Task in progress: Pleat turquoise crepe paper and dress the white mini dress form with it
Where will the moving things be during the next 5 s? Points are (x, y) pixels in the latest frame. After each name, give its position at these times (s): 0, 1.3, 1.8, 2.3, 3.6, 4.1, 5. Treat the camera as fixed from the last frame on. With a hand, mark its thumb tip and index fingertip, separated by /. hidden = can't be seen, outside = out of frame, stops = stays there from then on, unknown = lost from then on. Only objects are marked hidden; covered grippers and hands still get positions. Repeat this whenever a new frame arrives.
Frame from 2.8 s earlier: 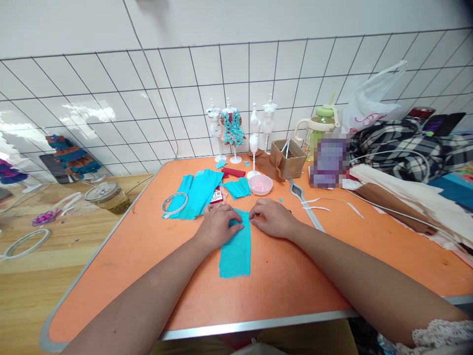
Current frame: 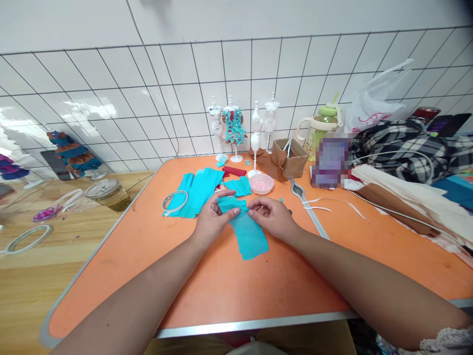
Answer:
white tape strip: (319, 208) (319, 208) (319, 208) (319, 208) (319, 208) (308, 206) hidden
left hand: (241, 208)/(235, 193) (241, 223)/(241, 224) (241, 223)/(241, 224) (239, 219)/(237, 220) (247, 228)/(251, 224) (240, 215)/(244, 208) (248, 221)/(252, 214)
right hand: (250, 213)/(248, 211) (254, 222)/(253, 221) (256, 220)/(255, 221) (255, 219)/(257, 220) (264, 217)/(253, 219) (305, 200)/(306, 204) (261, 214)/(260, 217)

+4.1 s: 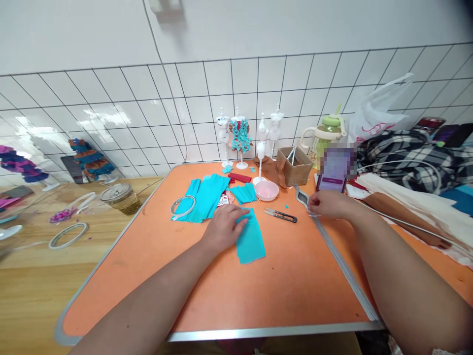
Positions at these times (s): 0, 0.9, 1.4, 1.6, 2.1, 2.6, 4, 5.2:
white tape strip: (313, 213) hidden hidden hidden (241, 211) (313, 212) (321, 215) (321, 215)
small white tape piece: hidden hidden hidden hidden hidden (247, 208) (249, 218) (254, 223)
left hand: (246, 220)/(250, 213) (255, 226)/(258, 219) (252, 226)/(256, 229) (251, 224)/(256, 229) (241, 209)/(246, 212) (245, 213)/(253, 206) (249, 219)/(257, 219) (255, 224)/(262, 227)
right hand: (310, 207)/(312, 211) (267, 219)/(266, 223) (257, 226)/(259, 228) (257, 226)/(255, 229) (274, 212)/(268, 218) (312, 214)/(308, 206) (257, 221)/(250, 218) (260, 222)/(257, 223)

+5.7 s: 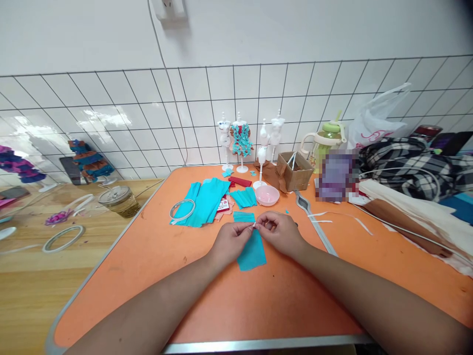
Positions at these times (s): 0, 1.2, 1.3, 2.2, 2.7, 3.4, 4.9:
left hand: (254, 227)/(263, 230) (252, 225)/(258, 225) (251, 225)/(257, 225) (251, 223)/(257, 222) (253, 223)/(259, 222) (251, 224)/(255, 225) (254, 230)/(253, 231)
right hand: (258, 226)/(256, 228) (277, 191)/(281, 193) (285, 173)/(289, 174) (293, 157)/(289, 153) (257, 219)/(254, 219) (255, 223)/(252, 222) (260, 224)/(256, 218)

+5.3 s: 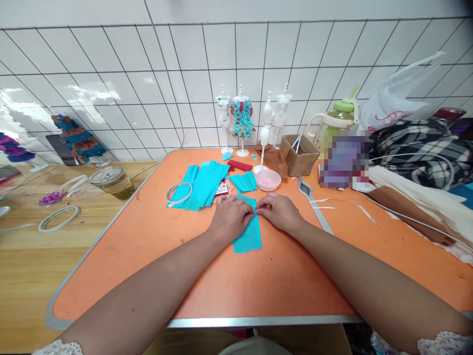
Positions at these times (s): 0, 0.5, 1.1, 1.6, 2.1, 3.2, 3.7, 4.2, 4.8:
left hand: (254, 214)/(252, 216) (254, 214)/(253, 217) (254, 215)/(253, 217) (254, 215)/(254, 217) (253, 215)/(252, 217) (252, 215)/(252, 218) (252, 214)/(252, 217) (247, 213)/(246, 216) (245, 213)/(244, 205)
right hand: (258, 210)/(257, 211) (258, 212)/(257, 212) (259, 209)/(258, 210) (257, 213)/(257, 214) (259, 210)/(255, 210) (257, 214)/(257, 215) (257, 214)/(255, 215) (259, 214)/(259, 214) (267, 214)/(254, 214)

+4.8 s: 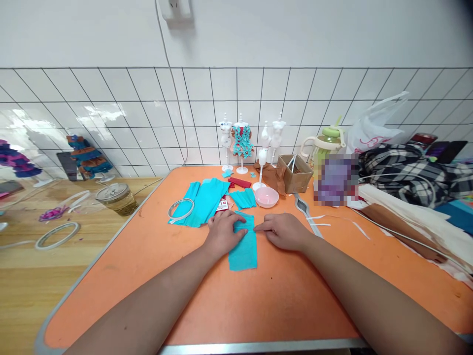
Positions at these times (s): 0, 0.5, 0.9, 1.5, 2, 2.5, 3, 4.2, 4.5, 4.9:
turquoise crepe paper strip: (245, 245) (246, 235) (248, 234) (250, 236) (250, 234) (250, 235) (250, 235) (252, 239) stops
white tape strip: (321, 225) (321, 225) (321, 225) (321, 225) (321, 225) (321, 225) (321, 225) (321, 225) (315, 217) (312, 220)
left hand: (246, 230)/(245, 221) (236, 223)/(241, 218) (246, 234)/(247, 233) (245, 233)/(245, 234) (243, 232)/(243, 232) (243, 231)/(242, 231) (243, 232)/(241, 232) (252, 234)/(256, 231) stops
right hand: (267, 230)/(255, 230) (267, 222)/(258, 220) (259, 230)/(259, 230) (260, 229)/(257, 228) (261, 228)/(261, 229) (262, 229)/(259, 227) (262, 230)/(262, 231) (307, 216)/(311, 217) (315, 224)/(322, 224) (311, 220)/(317, 222)

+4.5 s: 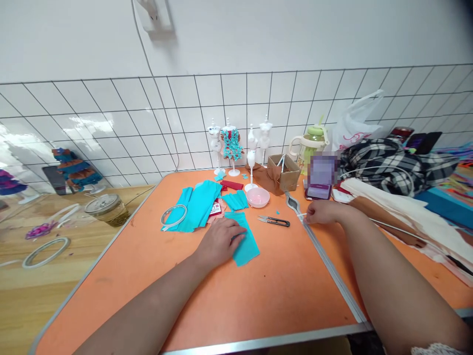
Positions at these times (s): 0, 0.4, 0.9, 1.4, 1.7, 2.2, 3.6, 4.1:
turquoise crepe paper strip: (245, 241) (245, 243) (251, 237) (263, 236) (249, 249) (241, 248) stops
white tape strip: (304, 215) (300, 217) (271, 214) (234, 209) (240, 214) (244, 216) (301, 216) hidden
left hand: (244, 236)/(248, 233) (245, 237)/(250, 235) (248, 235)/(250, 229) (233, 217)/(235, 218) (242, 225)/(245, 218) (243, 223)/(245, 224) (242, 226)/(247, 221) (248, 230)/(252, 226)
right hand: (306, 221)/(312, 221) (302, 217)/(307, 220) (255, 232)/(254, 235) (277, 221)/(269, 226) (257, 239)/(246, 235) (259, 232)/(250, 237) (301, 222)/(299, 213) (306, 225)/(310, 219)

